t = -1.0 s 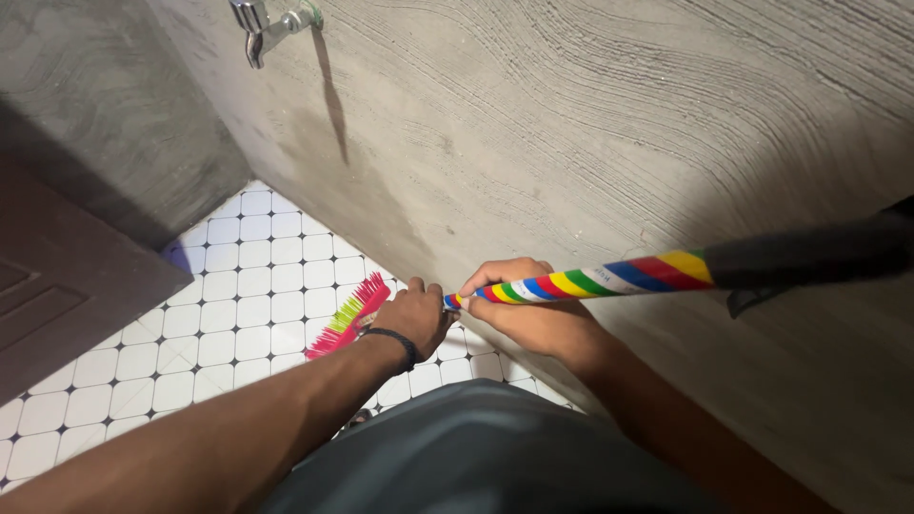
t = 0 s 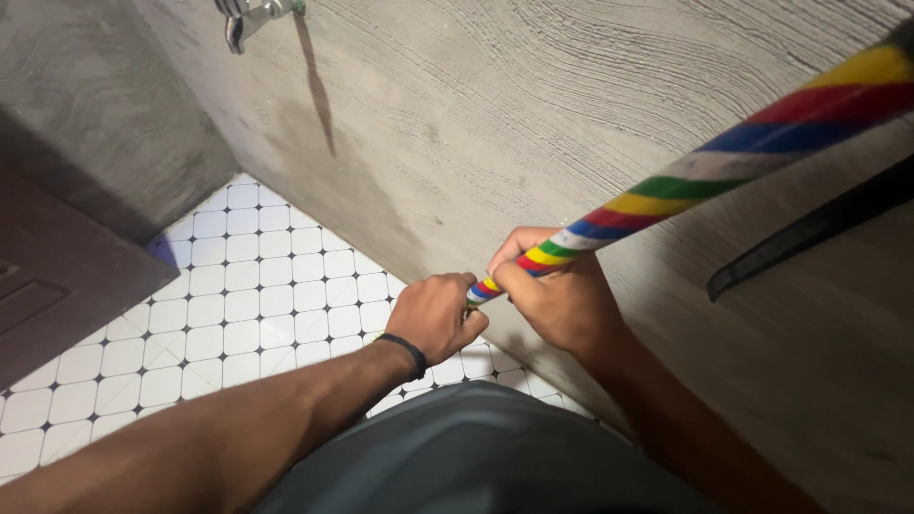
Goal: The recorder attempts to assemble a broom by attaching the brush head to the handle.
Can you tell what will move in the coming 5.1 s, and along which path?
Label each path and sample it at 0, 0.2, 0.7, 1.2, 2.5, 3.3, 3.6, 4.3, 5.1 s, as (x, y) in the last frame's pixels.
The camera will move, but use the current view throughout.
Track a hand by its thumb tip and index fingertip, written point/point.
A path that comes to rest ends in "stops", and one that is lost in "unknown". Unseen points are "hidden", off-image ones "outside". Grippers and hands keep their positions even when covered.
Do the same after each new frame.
broom with striped handle and pink brush head: (486, 290) (475, 286) (452, 303) (488, 296) (492, 288) (462, 282) (464, 296) (500, 290) (487, 267)
left hand: (477, 316)/(466, 303) (468, 309)/(458, 290) (444, 316)/(431, 307) (482, 317)/(466, 308) (484, 309)/(474, 302) (454, 302)/(443, 285) (451, 310)/(445, 302) (487, 310)/(480, 299) (423, 237)/(419, 236)
right hand: (499, 272)/(498, 283) (491, 269)/(490, 278) (465, 308)/(463, 306) (497, 281)/(500, 291) (506, 260)/(517, 278) (489, 276)/(485, 277) (494, 302)/(488, 299) (515, 268)/(520, 280) (433, 274)/(456, 284)

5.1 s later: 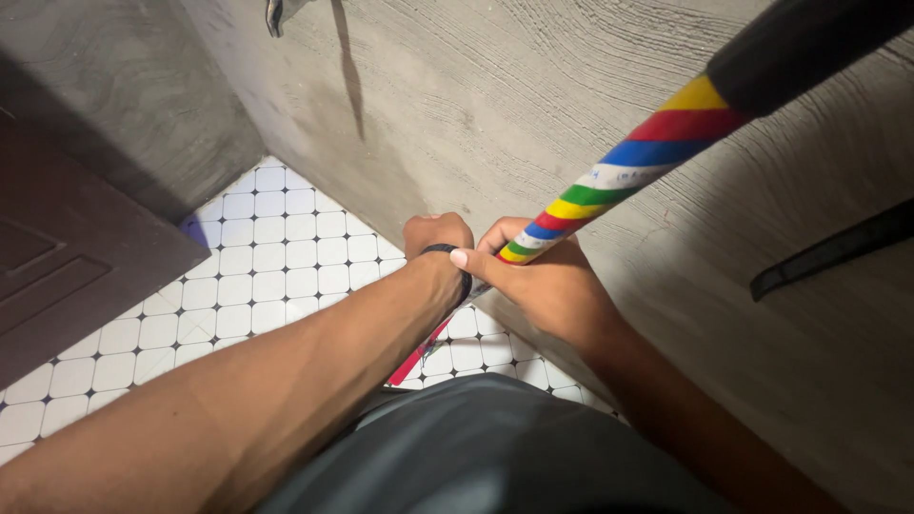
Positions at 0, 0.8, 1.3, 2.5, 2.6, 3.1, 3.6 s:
broom with striped handle and pink brush head: (511, 256) (461, 268) (437, 263) (359, 230) (331, 237) (214, 323) (274, 416)
left hand: (444, 224)/(440, 224) (469, 298)/(442, 259) (419, 266)/(403, 259) (385, 245)/(378, 243) (360, 249)/(346, 243) (241, 304)/(237, 318) (286, 371)/(299, 386)
right hand: (460, 261)/(482, 272) (457, 202)/(470, 245) (387, 276)/(406, 277) (285, 133)/(339, 204) (263, 192)/(324, 220) (285, 306)/(246, 292) (362, 379)/(318, 352)

